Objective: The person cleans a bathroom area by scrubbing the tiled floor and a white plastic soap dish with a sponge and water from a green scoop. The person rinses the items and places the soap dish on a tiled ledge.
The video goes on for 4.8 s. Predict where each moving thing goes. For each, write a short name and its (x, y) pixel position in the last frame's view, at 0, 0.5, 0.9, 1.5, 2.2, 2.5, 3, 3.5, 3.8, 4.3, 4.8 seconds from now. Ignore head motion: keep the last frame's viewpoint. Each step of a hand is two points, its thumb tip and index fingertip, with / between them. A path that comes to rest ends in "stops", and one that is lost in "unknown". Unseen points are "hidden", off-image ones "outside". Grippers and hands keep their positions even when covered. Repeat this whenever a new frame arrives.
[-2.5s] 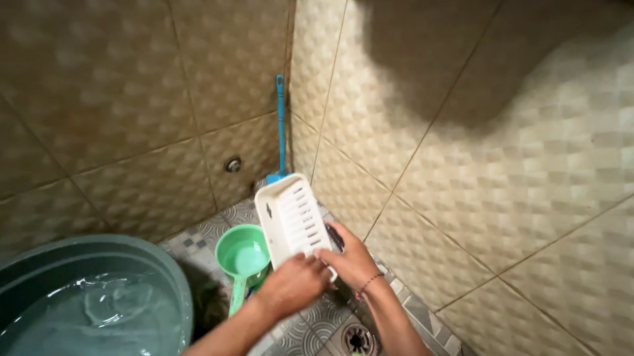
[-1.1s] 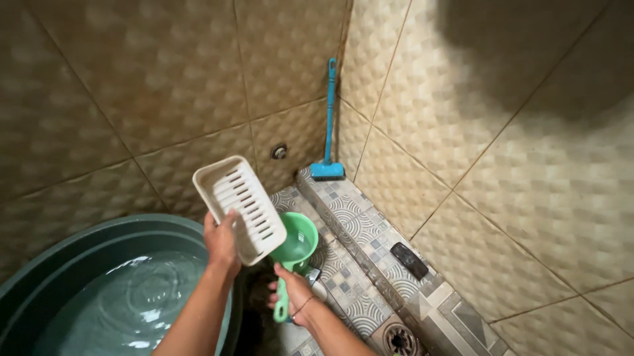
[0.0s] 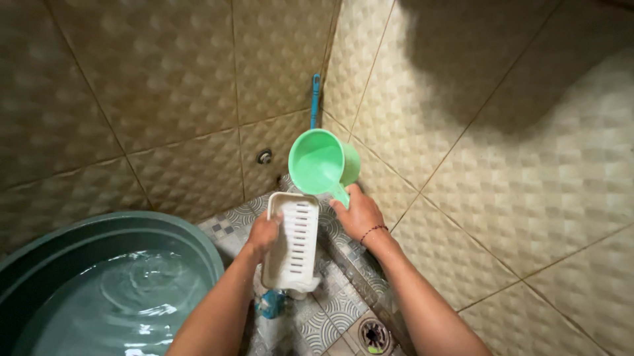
white slotted plastic soap dish: (292, 241) (278, 243) (270, 252) (250, 219) (280, 243) (280, 244) (264, 244) (266, 187) (195, 169) (222, 180) (195, 151)
green plastic water scoop: (323, 163) (307, 171) (307, 175) (313, 171) (323, 167) (320, 155) (332, 141) (335, 144) (266, 209) (172, 298) (171, 255)
left hand: (280, 214)/(284, 215) (273, 212)/(278, 208) (270, 219)/(276, 201) (284, 231)/(307, 221) (270, 215)/(274, 219) (270, 224)/(275, 232) (258, 212)/(259, 200) (260, 193)/(250, 168) (167, 163)/(162, 177) (175, 153)/(199, 164) (140, 128)/(185, 129)
right hand: (332, 202)/(345, 196) (324, 209)/(334, 203) (322, 213)/(333, 205) (328, 211)/(340, 201) (335, 210)/(349, 200) (334, 207)/(345, 195) (337, 200)/(345, 193) (328, 204)/(336, 193) (289, 268)/(290, 255) (157, 331)/(162, 327) (243, 277)/(246, 282)

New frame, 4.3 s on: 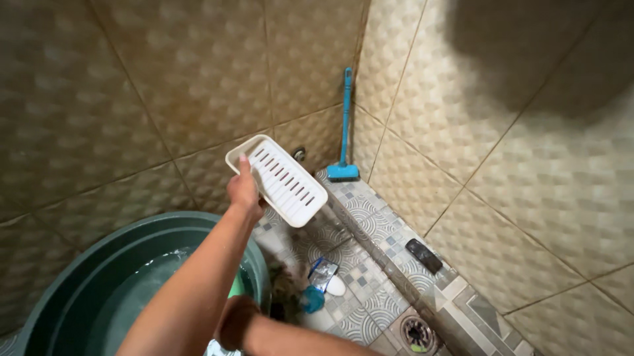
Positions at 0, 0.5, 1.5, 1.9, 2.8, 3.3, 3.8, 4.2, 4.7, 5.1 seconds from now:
white slotted plastic soap dish: (277, 181) (257, 154) (312, 227) (292, 224) (321, 196) (338, 191) (322, 183) (333, 189) (329, 188) (341, 205)
green plastic water scoop: (237, 285) (250, 238) (383, 149) (361, 200) (391, 188) stops
dark grey scrubbing cloth: hidden hidden hidden hidden hidden hidden hidden (335, 274) (317, 203) (331, 230)
left hand: (239, 156)/(257, 166) (215, 134)/(249, 135) (298, 202)/(306, 211) (282, 204)/(281, 213) (300, 172)/(318, 177) (322, 173)/(341, 179) (304, 184)/(323, 185) (312, 186)/(325, 184) (305, 187)/(322, 190) (311, 196)/(325, 202)
right hand: (218, 316)/(222, 313) (303, 267)/(304, 272) (374, 196)/(376, 204) (366, 227)/(363, 245) (356, 219)/(362, 223) (353, 194)/(358, 182) (310, 306)/(309, 291) (345, 263)/(346, 245) (321, 210)/(317, 200) (329, 210)/(327, 201)

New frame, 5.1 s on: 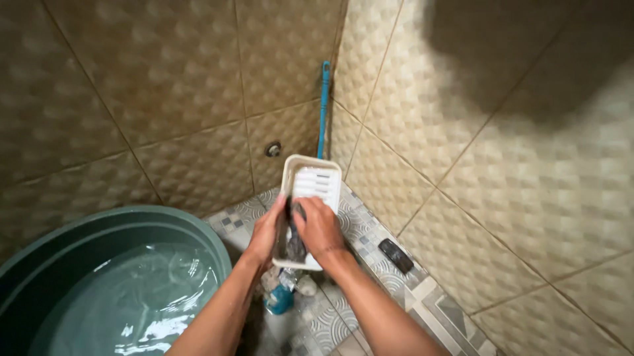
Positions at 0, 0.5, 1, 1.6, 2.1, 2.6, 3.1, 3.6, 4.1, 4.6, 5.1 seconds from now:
white slotted plastic soap dish: (310, 206) (306, 224) (319, 220) (304, 217) (314, 224) (295, 230) (299, 227) (288, 203) (293, 209) (288, 204) (292, 228)
dark grey scrubbing cloth: (295, 235) (303, 273) (291, 253) hidden hidden hidden hidden (296, 228) (303, 226) stops
left hand: (276, 196)/(293, 201) (288, 206)/(298, 211) (296, 204)/(302, 209) (287, 201)/(294, 206) (295, 212)/(301, 219) (288, 217)/(289, 208) (285, 211)/(288, 194) (274, 196)/(266, 178) (280, 199)/(275, 179) (278, 196)/(266, 180) (286, 212)/(280, 201)
right hand: (294, 214)/(292, 203) (312, 276)/(297, 270) (293, 265)/(285, 261) (301, 248)/(295, 240) (301, 249)/(297, 247) (329, 210)/(326, 205) (328, 199)/(326, 193) (300, 223)/(301, 216) (306, 223)/(306, 217) (302, 230)/(302, 224) (309, 231)/(307, 221)

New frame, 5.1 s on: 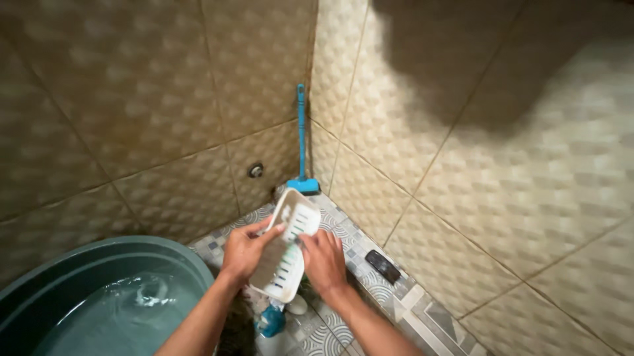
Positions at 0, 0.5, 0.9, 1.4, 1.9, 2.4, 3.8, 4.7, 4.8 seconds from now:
white slotted plastic soap dish: (286, 245) (299, 240) (305, 263) (298, 264) (299, 233) (284, 237) (266, 249) (277, 238) (281, 236)
green plastic water scoop: (318, 239) (318, 239) (318, 239) (318, 239) (318, 239) (318, 239) (313, 227) (309, 206) (301, 207)
dark grey scrubbing cloth: (299, 242) (288, 254) (315, 218) hidden hidden hidden (434, 315) stops
left hand: (280, 229)/(274, 219) (286, 226)/(282, 217) (301, 247)/(301, 238) (286, 249)/(291, 243) (268, 229)/(279, 224) (256, 235)/(278, 245) (268, 256)/(267, 253) (273, 259)/(294, 244) (279, 260)/(293, 249)
right hand: (304, 247)/(301, 237) (294, 261)/(289, 253) (318, 226)/(319, 215) (303, 241)/(300, 234) (285, 240)/(282, 237) (312, 237)/(312, 258) (321, 259)/(328, 266) (320, 232)/(329, 235) (311, 232)/(324, 229)

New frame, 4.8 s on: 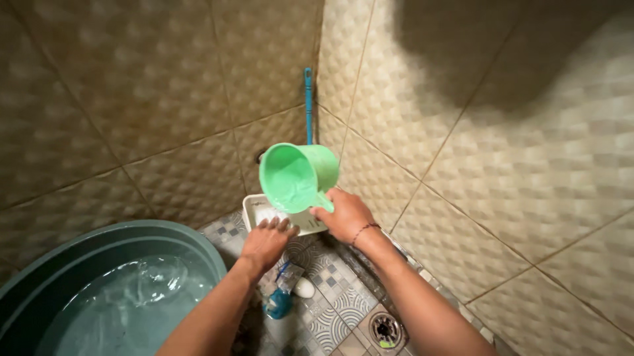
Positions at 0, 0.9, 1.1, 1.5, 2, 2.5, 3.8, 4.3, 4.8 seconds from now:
white slotted plastic soap dish: (282, 216) (265, 214) (271, 213) (291, 222) (257, 192) (280, 202) (286, 196) (285, 205) (284, 206)
green plastic water scoop: (297, 177) (313, 161) (313, 163) (305, 164) (315, 151) (359, 175) (366, 182) stops
white oval soap bar: (303, 288) (303, 288) (303, 288) (303, 288) (303, 288) (303, 288) (303, 288) (333, 264) (353, 243)
left hand: (281, 239)/(295, 228) (255, 243)/(278, 225) (266, 245)/(286, 220) (280, 243)/(295, 231) (262, 223)/(260, 225) (266, 234)/(282, 214) (258, 215)/(259, 202) (262, 215)/(262, 213) (251, 209)/(265, 216)
right hand: (311, 209)/(324, 206) (325, 193)/(339, 191) (326, 200)/(340, 191) (318, 204)/(330, 191) (324, 204)/(336, 194) (365, 191)/(371, 207) (325, 280)/(331, 256) (318, 284)/(330, 270) (345, 237)/(343, 237)

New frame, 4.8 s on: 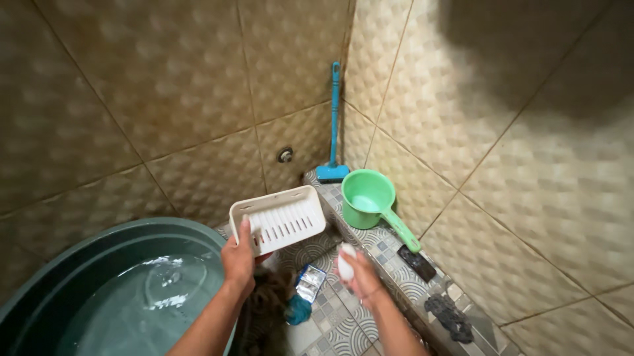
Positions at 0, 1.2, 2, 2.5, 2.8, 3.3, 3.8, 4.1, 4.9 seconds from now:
white slotted plastic soap dish: (278, 221) (292, 231) (221, 211) (170, 218) (54, 279) hidden hidden hidden hidden
white oval soap bar: (346, 263) outside stops
left hand: (245, 223)/(259, 230) (247, 229)/(272, 239) (158, 216)/(194, 215) (85, 236)/(143, 225) outside/(10, 292) unknown
right hand: (339, 253)/(339, 252) (334, 203)/(343, 200) (231, 286)/(235, 284) (212, 316)/(221, 312) (204, 254)/(199, 243) outside unknown

